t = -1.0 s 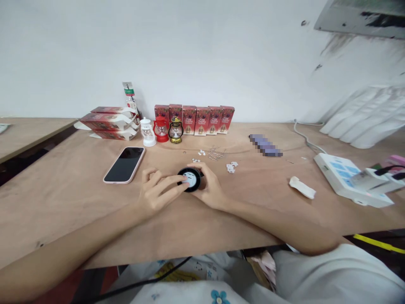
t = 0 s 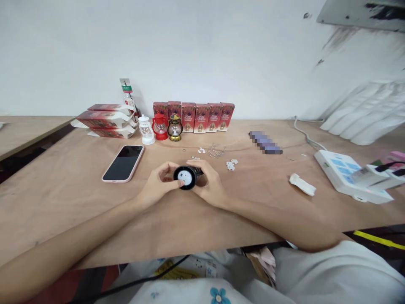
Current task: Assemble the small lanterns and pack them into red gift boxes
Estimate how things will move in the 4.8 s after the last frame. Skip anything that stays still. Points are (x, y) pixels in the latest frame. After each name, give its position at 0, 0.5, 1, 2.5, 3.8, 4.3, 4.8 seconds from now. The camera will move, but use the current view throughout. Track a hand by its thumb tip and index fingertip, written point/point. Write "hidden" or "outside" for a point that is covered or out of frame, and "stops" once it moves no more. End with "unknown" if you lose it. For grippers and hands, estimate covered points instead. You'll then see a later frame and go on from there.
black mini lantern: (188, 177) (194, 171) (189, 164) (182, 161) (184, 162) (184, 161) (179, 164)
left hand: (186, 181)/(181, 174) (186, 181)/(185, 171) (176, 170)/(179, 161) (173, 165)/(173, 162) (176, 167)/(174, 165) stops
right hand: (188, 181)/(187, 167) (197, 176)/(192, 163) (209, 161)/(208, 141) (212, 158)/(202, 148) (211, 160)/(198, 152) (204, 157)/(202, 159) (204, 157)/(201, 159)

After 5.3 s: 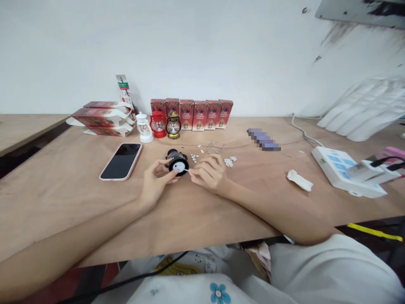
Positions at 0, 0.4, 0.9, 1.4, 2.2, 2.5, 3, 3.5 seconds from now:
small white plastic piece: (187, 171) (191, 186) (190, 185) (189, 183) (187, 177) hidden hidden hidden
left hand: (182, 170)/(173, 162) (184, 174)/(178, 167) (176, 170)/(177, 160) (179, 173)/(179, 164) (178, 176)/(173, 170) (182, 176)/(175, 171) (178, 174)/(182, 159) (177, 174)/(181, 160)
right hand: (190, 170)/(193, 176) (189, 171)/(190, 176) (190, 186)/(192, 186) (189, 183)/(192, 184) (192, 176)/(192, 183) (193, 175)/(195, 182) (199, 168)/(199, 169) (197, 167)/(199, 172)

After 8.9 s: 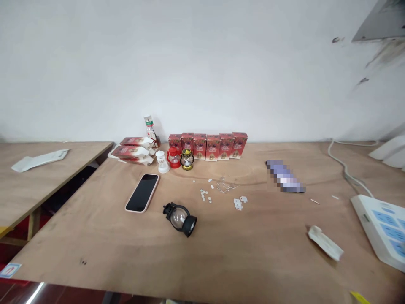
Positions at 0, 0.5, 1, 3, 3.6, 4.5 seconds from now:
black mini lantern: (179, 219) (179, 219) (179, 219) (187, 201) stops

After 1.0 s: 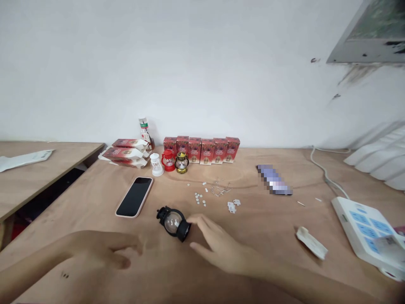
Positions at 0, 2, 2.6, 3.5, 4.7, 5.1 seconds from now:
black mini lantern: (173, 223) (181, 205) (178, 204) (179, 204) (171, 193) (171, 190)
right hand: (194, 255)/(186, 228) (187, 205)/(189, 186) (216, 187)/(217, 189) (217, 191)/(212, 193) (217, 195)/(214, 199) (220, 181)/(220, 184)

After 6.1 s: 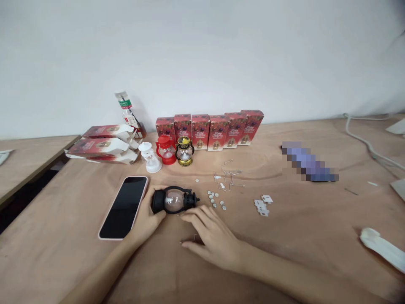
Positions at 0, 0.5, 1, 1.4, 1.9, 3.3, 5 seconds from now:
black mini lantern: (175, 200) (176, 211) (175, 214) (173, 210) (173, 211) (172, 213) (193, 208)
left hand: (162, 213)/(166, 192) (168, 199)/(169, 194) (169, 204)/(173, 194) (165, 202)/(169, 194) (166, 202)/(169, 199) (165, 203)/(170, 201) unknown
right hand: (183, 244)/(180, 220) (193, 236)/(196, 204) (193, 227)/(192, 201) (195, 225)/(195, 202) (191, 228)/(193, 203) (194, 230)/(191, 203) (190, 253)/(170, 246)

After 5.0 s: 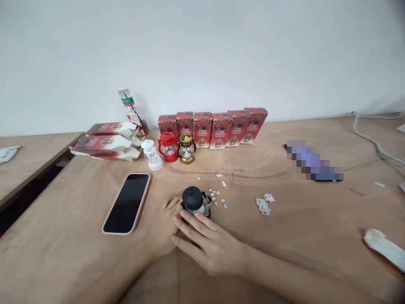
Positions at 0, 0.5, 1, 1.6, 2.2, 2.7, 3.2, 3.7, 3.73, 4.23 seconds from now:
black mini lantern: (194, 205) (204, 185) stops
red gift box with white flaps: (102, 145) (102, 145) (86, 146) (182, 216) (168, 229) (163, 226) (162, 231) (171, 220) (171, 220) (165, 230)
right hand: (190, 249)/(171, 242) (188, 237)/(179, 218) (187, 236)/(179, 218) (194, 243)/(190, 232) (201, 227)/(189, 225) (198, 226)/(188, 219) (193, 228)/(192, 217) (201, 221)/(207, 209) (201, 221)/(207, 209) (201, 241)/(189, 237)

